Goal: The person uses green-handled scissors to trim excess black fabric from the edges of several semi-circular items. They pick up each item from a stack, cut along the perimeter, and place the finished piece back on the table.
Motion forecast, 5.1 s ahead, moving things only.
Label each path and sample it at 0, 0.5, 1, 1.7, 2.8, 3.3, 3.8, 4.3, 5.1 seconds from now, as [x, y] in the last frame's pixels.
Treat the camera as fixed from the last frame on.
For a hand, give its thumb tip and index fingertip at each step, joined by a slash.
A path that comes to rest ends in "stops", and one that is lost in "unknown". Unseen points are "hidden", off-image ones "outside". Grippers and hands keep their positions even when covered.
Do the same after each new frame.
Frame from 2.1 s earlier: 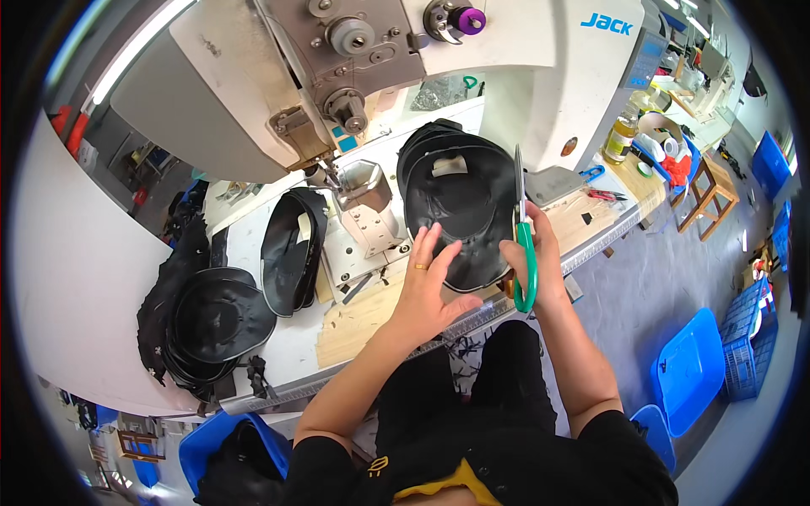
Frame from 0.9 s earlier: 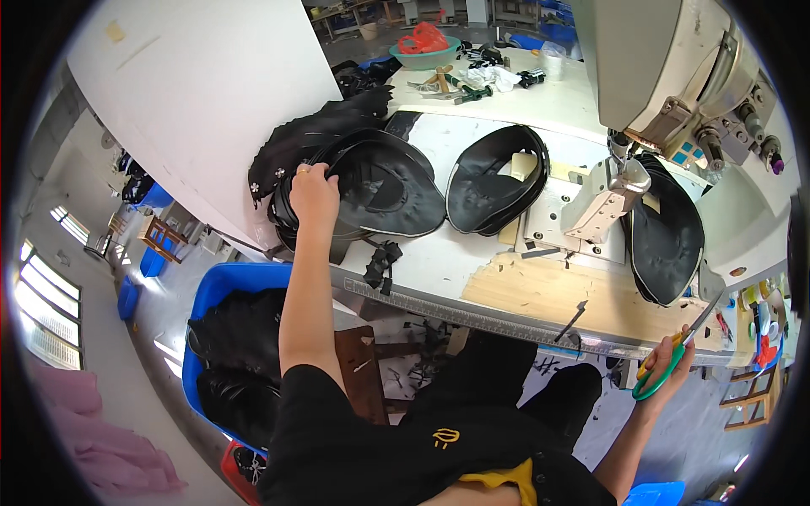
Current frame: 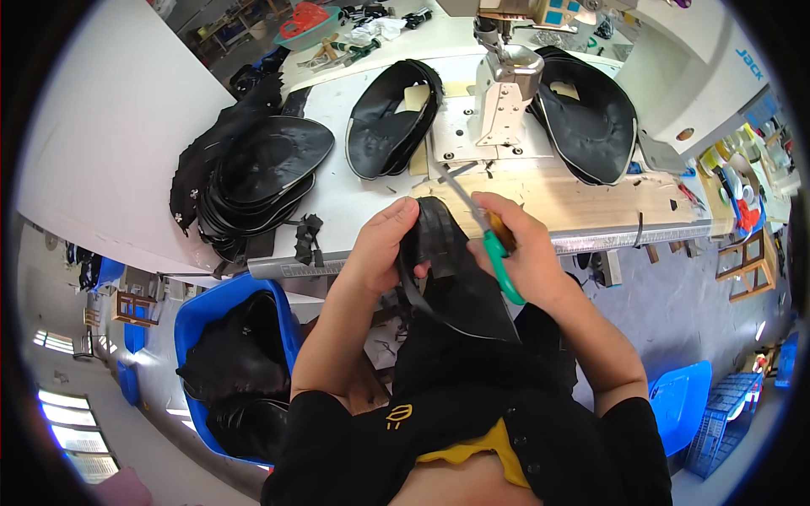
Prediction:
scissors with green and yellow handles: [486, 230] [477, 249] [453, 198] [439, 238] [509, 203] [521, 254] [544, 236] [494, 223] [522, 236]
black leather shoe upper: [453, 272] [463, 279] [428, 279] [416, 289] [421, 261] [443, 256] [450, 256] [455, 272] [478, 286]
left hand: [413, 201]/[435, 212] [441, 208]/[456, 218] [421, 243]/[418, 241] [427, 269]/[429, 270] [417, 250]/[425, 243] [455, 258]/[463, 245] [456, 261]/[462, 242] [418, 238]/[398, 219] [309, 244]/[302, 236]
right hand: [475, 252]/[478, 200] [479, 268]/[454, 221] [439, 235]/[424, 194] [439, 265]/[426, 221] [485, 244]/[494, 188] [534, 274]/[521, 229] [518, 258]/[541, 208] [500, 241]/[489, 201] [522, 256]/[511, 214]

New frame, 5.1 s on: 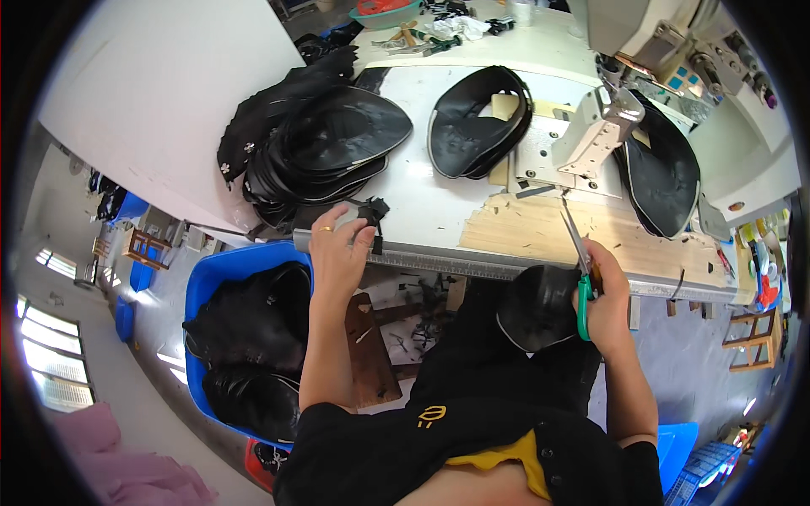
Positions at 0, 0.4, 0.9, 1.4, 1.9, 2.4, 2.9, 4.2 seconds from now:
scissors with green and yellow handles: [585, 267] [569, 246] [584, 290] [579, 297] [580, 304] [580, 304] [569, 311] [583, 305]
black leather shoe upper: [539, 307] [527, 311] [513, 286] [520, 292] [521, 304] [523, 309] [513, 308] [510, 309]
left hand: [367, 229]/[359, 219] [517, 326]/[538, 304] [491, 266]/[492, 250] [509, 286]/[508, 263] [521, 305]/[522, 284] [526, 313]/[529, 297] [493, 288]/[487, 271] [496, 298]/[483, 280]
right hand: [578, 286]/[581, 245] [563, 271]/[558, 221] [584, 313]/[594, 265] [577, 324]/[591, 271] [584, 319]/[589, 275] [590, 322]/[588, 276] [556, 363]/[570, 294] [571, 349]/[585, 288]

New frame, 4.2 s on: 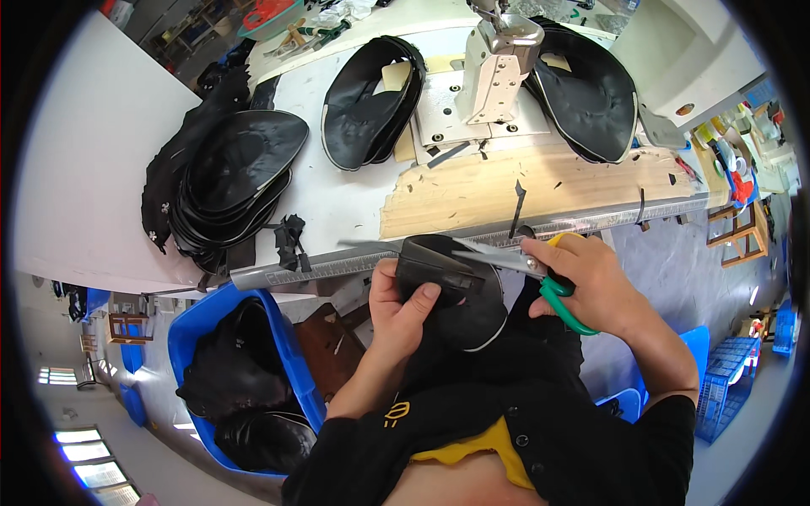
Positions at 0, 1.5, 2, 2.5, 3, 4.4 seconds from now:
scissors with green and yellow handles: [532, 264] [543, 232] [573, 204] [467, 196] [446, 121] [526, 193]
black leather shoe upper: [453, 290] [446, 264] [459, 223] [363, 156] [357, 93] [357, 93]
left hand: [432, 284]/[413, 268] [391, 250]/[393, 213] [390, 177]/[391, 140] [289, 66]/[277, 68] [336, 81]/[313, 71] [204, 196]/[200, 186]
right hand: [533, 314]/[528, 246] [525, 271]/[536, 205] [553, 241]/[550, 192] [445, 242]/[438, 179] [421, 119]/[434, 108] [506, 218]/[503, 178]

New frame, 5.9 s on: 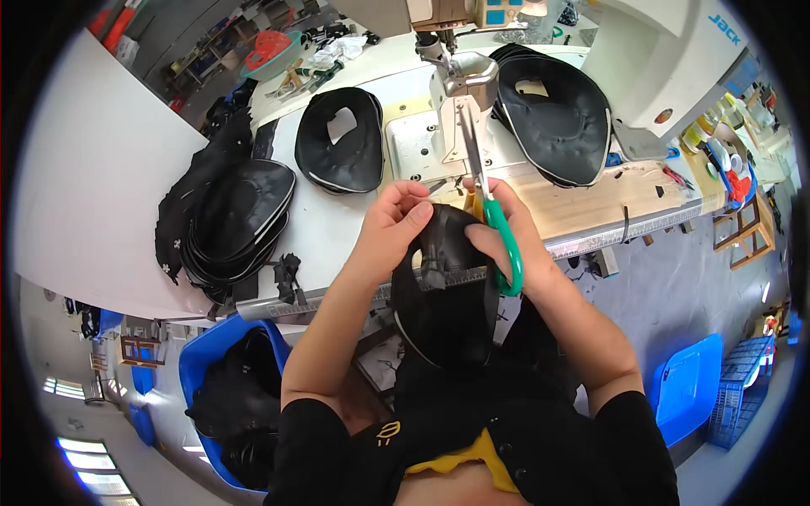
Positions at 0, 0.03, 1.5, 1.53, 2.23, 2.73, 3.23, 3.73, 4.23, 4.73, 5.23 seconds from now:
scissors with green and yellow handles: [485, 194] [489, 193] [454, 232] [453, 232] [489, 208] [486, 209] [545, 217] [525, 212] [555, 208] [492, 202] [504, 179]
black leather shoe upper: [445, 283] [447, 280] [435, 267] [436, 268] [453, 267] [445, 270] [446, 272] [446, 272] [450, 270] [451, 269] [457, 264]
left hand: [430, 212]/[423, 192] [433, 216]/[423, 192] [423, 248]/[424, 249] [427, 249]/[427, 250] [440, 240]/[436, 225] [443, 229]/[445, 224] [461, 226]/[462, 219] [466, 228]/[466, 222] [449, 213]/[452, 217] [448, 244]/[447, 242] [447, 367]/[449, 364]
right hand: [469, 233]/[464, 186] [474, 231]/[469, 186] [425, 258]/[448, 208] [428, 257]/[451, 207] [458, 237]/[472, 195] [460, 239]/[471, 197] [562, 245]/[545, 201] [559, 208]/[527, 187] [556, 245]/[543, 195] [480, 232]/[477, 191] [491, 203]/[489, 166]

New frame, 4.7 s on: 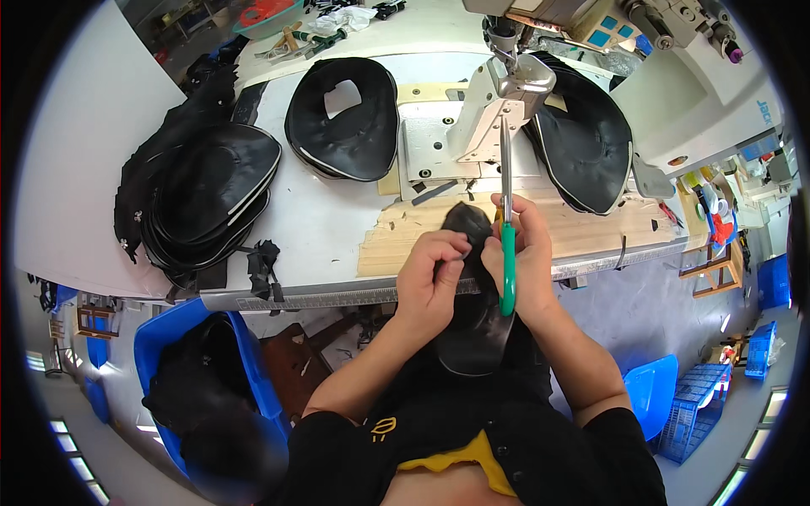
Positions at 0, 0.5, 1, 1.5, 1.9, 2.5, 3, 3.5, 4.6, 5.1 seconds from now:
scissors with green and yellow handles: [508, 215] [521, 192] [524, 224] [502, 249] [535, 265] [523, 269] [530, 274] [525, 278] [514, 287] [506, 288]
black leather shoe upper: [473, 291] [472, 278] [470, 293] [449, 304] [449, 301] [457, 310] [446, 315] stops
left hand: [458, 256]/[458, 253] [462, 395]/[468, 394] [262, 280]/[257, 268] [440, 284]/[447, 255] [417, 265]/[414, 243] [427, 287]/[426, 267] [430, 298]/[421, 277] [447, 308]/[437, 293] [409, 286]/[398, 258] [439, 307]/[422, 286]
right hand: [489, 244]/[494, 201] [502, 214]/[509, 176] [496, 252]/[502, 205] [486, 278]/[486, 222] [549, 279]/[545, 237] [532, 281]/[529, 235] [544, 285]/[534, 243] [539, 297]/[536, 251] [527, 316]/[518, 267] [519, 318]/[510, 265]

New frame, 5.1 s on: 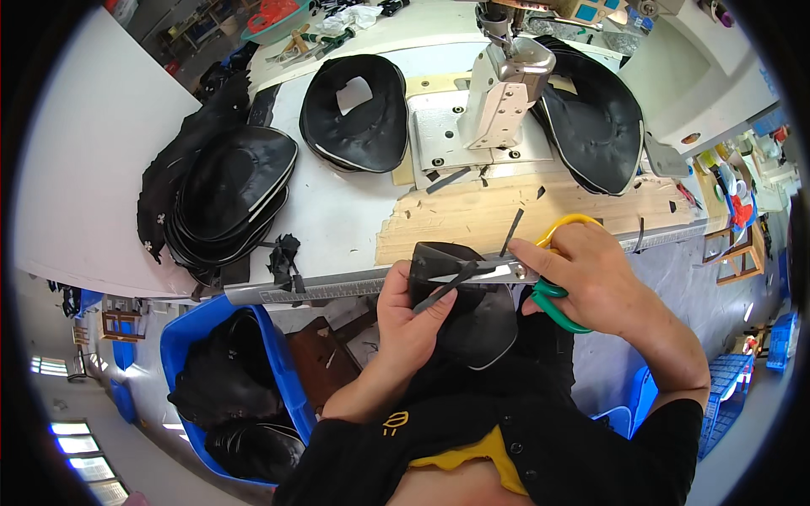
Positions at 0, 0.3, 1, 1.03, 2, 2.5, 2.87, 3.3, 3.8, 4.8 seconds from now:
scissors with green and yellow handles: [519, 271] [508, 275] [525, 275] [525, 275] [544, 272] [539, 258] [603, 233] [659, 182] [660, 147] [643, 136]
black leather shoe upper: [463, 304] [469, 309] [465, 304] [465, 305] [469, 307] [451, 308] [494, 240] [608, 137] [605, 131] [591, 124]
left hand: [453, 291]/[437, 271] [470, 304]/[458, 273] [395, 261]/[418, 239] [395, 261]/[419, 240] [426, 273]/[433, 254] [281, 265]/[345, 252] [418, 176]/[412, 157] [626, 172]/[637, 120] [605, 207]/[611, 174] [610, 188]/[594, 139]
right hand: [534, 302]/[521, 247] [527, 305]/[513, 251] [537, 311]/[530, 254] [538, 308]/[531, 253] [547, 306]/[549, 255] [521, 299]/[519, 234] [579, 265]/[580, 212] [645, 177]/[652, 162] [650, 165]/[657, 137] [627, 145]/[652, 133]

